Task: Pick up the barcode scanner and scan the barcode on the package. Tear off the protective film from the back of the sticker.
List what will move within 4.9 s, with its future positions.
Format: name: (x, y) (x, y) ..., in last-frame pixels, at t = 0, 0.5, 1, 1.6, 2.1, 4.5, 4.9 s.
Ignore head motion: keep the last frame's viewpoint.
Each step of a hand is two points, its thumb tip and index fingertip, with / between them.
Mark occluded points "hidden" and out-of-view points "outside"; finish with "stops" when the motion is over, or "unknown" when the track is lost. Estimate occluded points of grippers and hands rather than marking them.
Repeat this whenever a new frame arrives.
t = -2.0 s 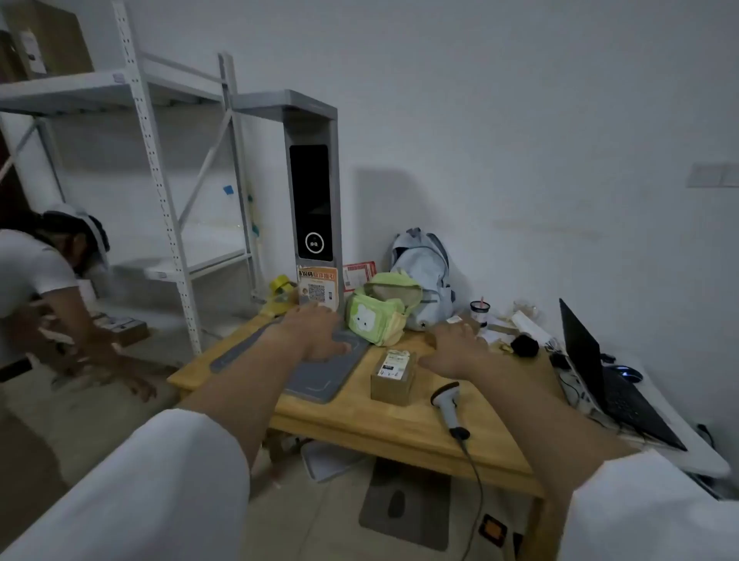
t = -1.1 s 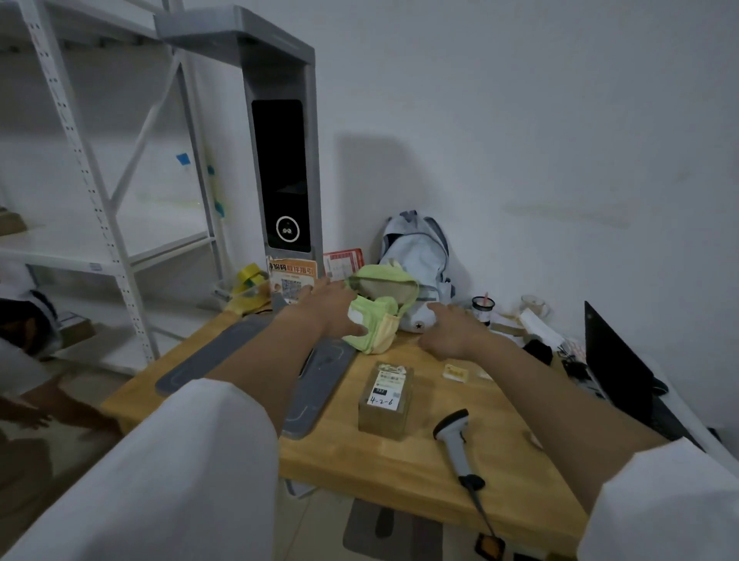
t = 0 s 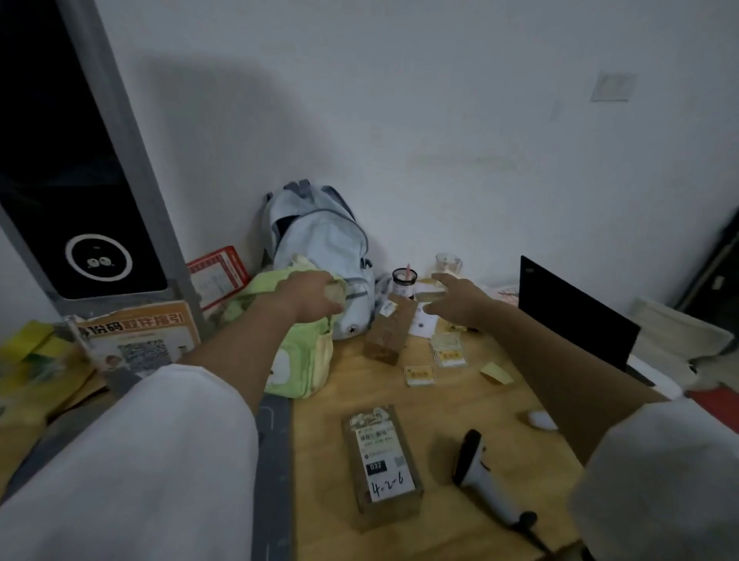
grey handheld barcode scanner: (485, 484) (485, 484) (475, 471) (462, 440) (399, 427) (461, 515) (461, 515)
cardboard package marked 4-2-6: (382, 465) (382, 465) (382, 465) (383, 457) (378, 464) (381, 448) (377, 418)
left hand: (344, 306)/(332, 279) (364, 404)/(348, 365) (373, 453)/(361, 414) (370, 476)/(349, 405) (363, 481)/(360, 443) (369, 444)/(362, 421) (381, 384)/(372, 361)
right hand: (421, 305)/(432, 275) (444, 425)/(468, 373) (453, 491)/(483, 466) (436, 436)/(444, 444) (369, 414)/(382, 436) (463, 477)/(477, 459) (447, 366)/(450, 357)

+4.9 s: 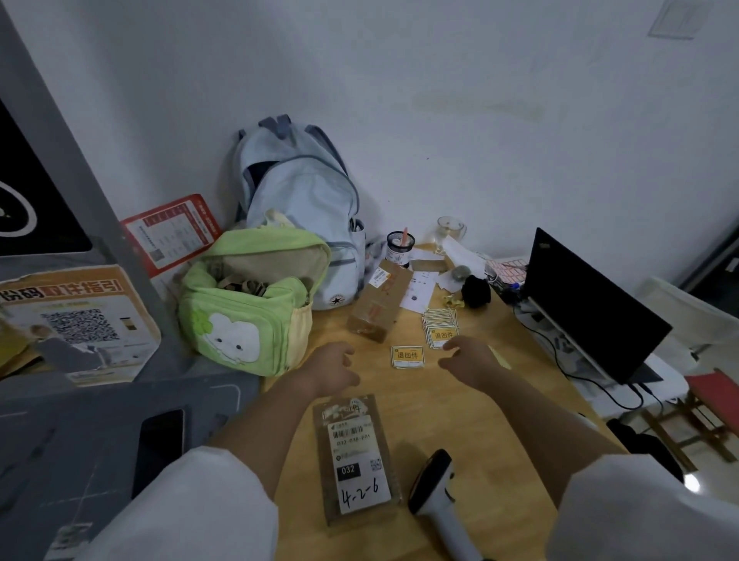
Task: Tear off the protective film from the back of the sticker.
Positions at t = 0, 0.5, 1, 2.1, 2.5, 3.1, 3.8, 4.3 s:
yellow and white return sticker: (408, 356) (408, 356) (404, 356) (375, 297) (339, 230) (302, 186) (323, 176) (306, 179)
left hand: (360, 380)/(353, 349) (368, 368)/(360, 359) (376, 364)/(369, 359) (366, 295)/(363, 303) (321, 230)/(325, 239) (301, 187)/(276, 159) (320, 161)/(322, 183) (287, 165)/(299, 184)
right hand: (440, 361)/(445, 348) (416, 361)/(420, 357) (409, 346)/(413, 342) (377, 285)/(375, 283) (365, 210)/(359, 227) (332, 188)/(327, 192) (330, 183)/(323, 185) (343, 189)/(333, 186)

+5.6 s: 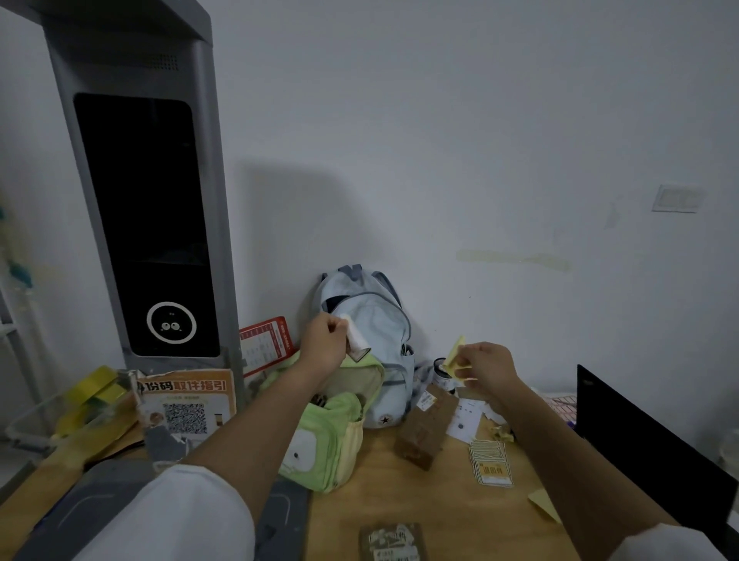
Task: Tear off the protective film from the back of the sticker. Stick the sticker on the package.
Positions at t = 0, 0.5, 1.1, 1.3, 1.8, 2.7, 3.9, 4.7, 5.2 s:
cardboard package marked 4-2-6: (391, 544) (391, 544) (391, 544) (391, 544) (391, 544) (391, 544) (391, 544) (397, 560) outside
yellow and white return sticker: (356, 339) (360, 344) (389, 354) (397, 351) (403, 338) (396, 375) (393, 531) (390, 538) (391, 539)
pale yellow sticker backing film: (455, 361) (461, 465) (428, 521) stops
left hand: (340, 319)/(346, 330) (345, 324)/(351, 334) (379, 337)/(381, 347) (400, 330)/(401, 347) (417, 343)/(383, 312) (373, 374)/(378, 368) (371, 538)/(373, 515) (375, 543)/(369, 519) (374, 546)/(379, 520)
right hand: (464, 355)/(459, 358) (467, 460)/(465, 463) (413, 357)/(403, 352) (399, 333)/(397, 337) (415, 336)/(410, 333) (420, 385)/(413, 370) (418, 534)/(411, 520) (410, 535)/(401, 519) (412, 552)/(398, 518)

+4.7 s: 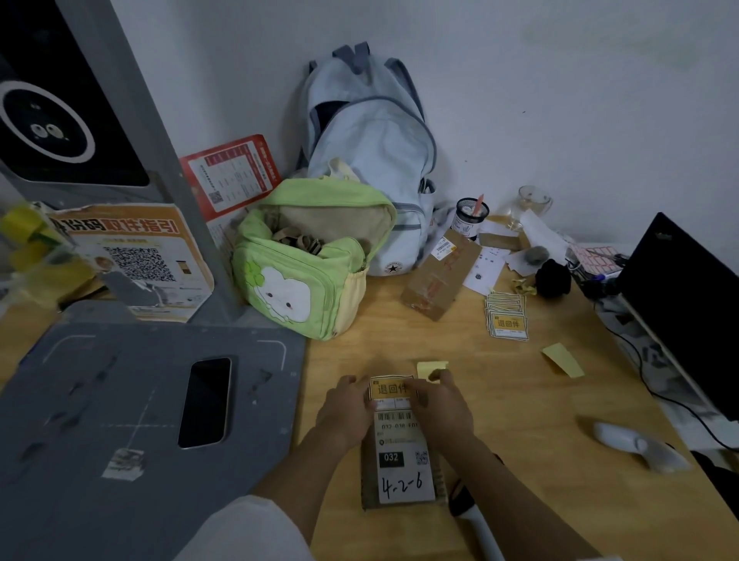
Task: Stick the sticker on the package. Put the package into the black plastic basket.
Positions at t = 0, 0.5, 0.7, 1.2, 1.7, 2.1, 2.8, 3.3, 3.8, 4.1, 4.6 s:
cardboard package marked 4-2-6: (401, 449) (404, 448) (404, 444) (431, 414) (549, 327) outside hidden hidden hidden hidden hidden
yellow and white return sticker: (391, 392) (393, 392) (393, 392) (403, 372) (493, 254) (700, 205) hidden hidden hidden hidden hidden
left hand: (375, 397)/(370, 372) (374, 399)/(381, 373) (373, 400)/(361, 379) (395, 375)/(381, 383) (470, 262)/(464, 279) (647, 224)/(620, 245) unknown
right hand: (414, 392)/(405, 374) (415, 406)/(401, 373) (416, 395)/(415, 367) (425, 365)/(415, 376) (529, 271)/(526, 290) outside unknown

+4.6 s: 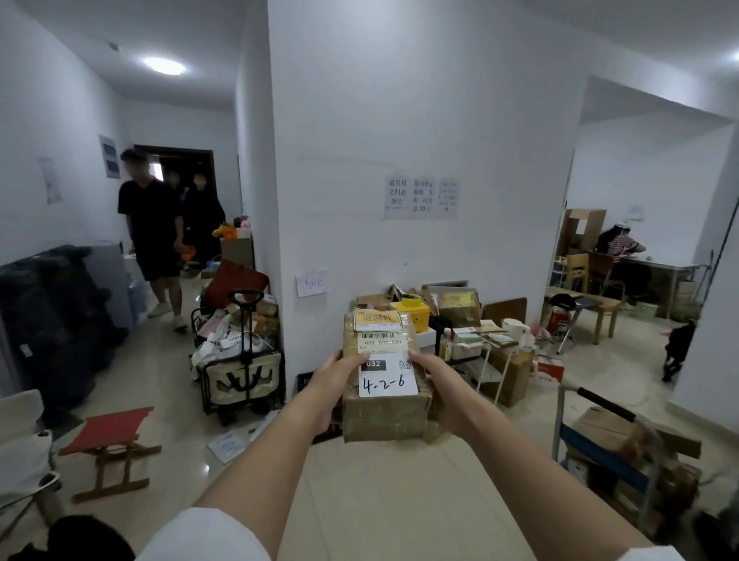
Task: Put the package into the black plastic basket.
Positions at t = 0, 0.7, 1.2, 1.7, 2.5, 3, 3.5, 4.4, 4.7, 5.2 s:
cardboard package marked 4-2-6: (385, 370) (338, 311) (354, 274) (361, 261) (331, 246) (324, 258) (330, 291) (329, 353) (328, 369) (326, 386)
yellow and white return sticker: (378, 319) (335, 281) (348, 250) (356, 242) (331, 232) (321, 246) (325, 282) (325, 346) (324, 362) (323, 379)
left hand: (371, 353)/(368, 352) (328, 295)/(323, 300) (350, 260)/(342, 266) (356, 250)/(352, 254) (326, 239)/(323, 239) (320, 252)/(315, 254) (326, 283)/(319, 286) (327, 352)/(324, 353) (325, 368)/(321, 370) (323, 388)/(321, 389)
right hand: (408, 353)/(394, 362) (347, 297)/(345, 305) (363, 261)/(359, 267) (370, 252)/(367, 254) (338, 242)/(338, 241) (330, 253)/(329, 254) (334, 287)/(334, 291) (334, 350)/(332, 352) (331, 365)/(331, 367) (329, 384)/(328, 384)

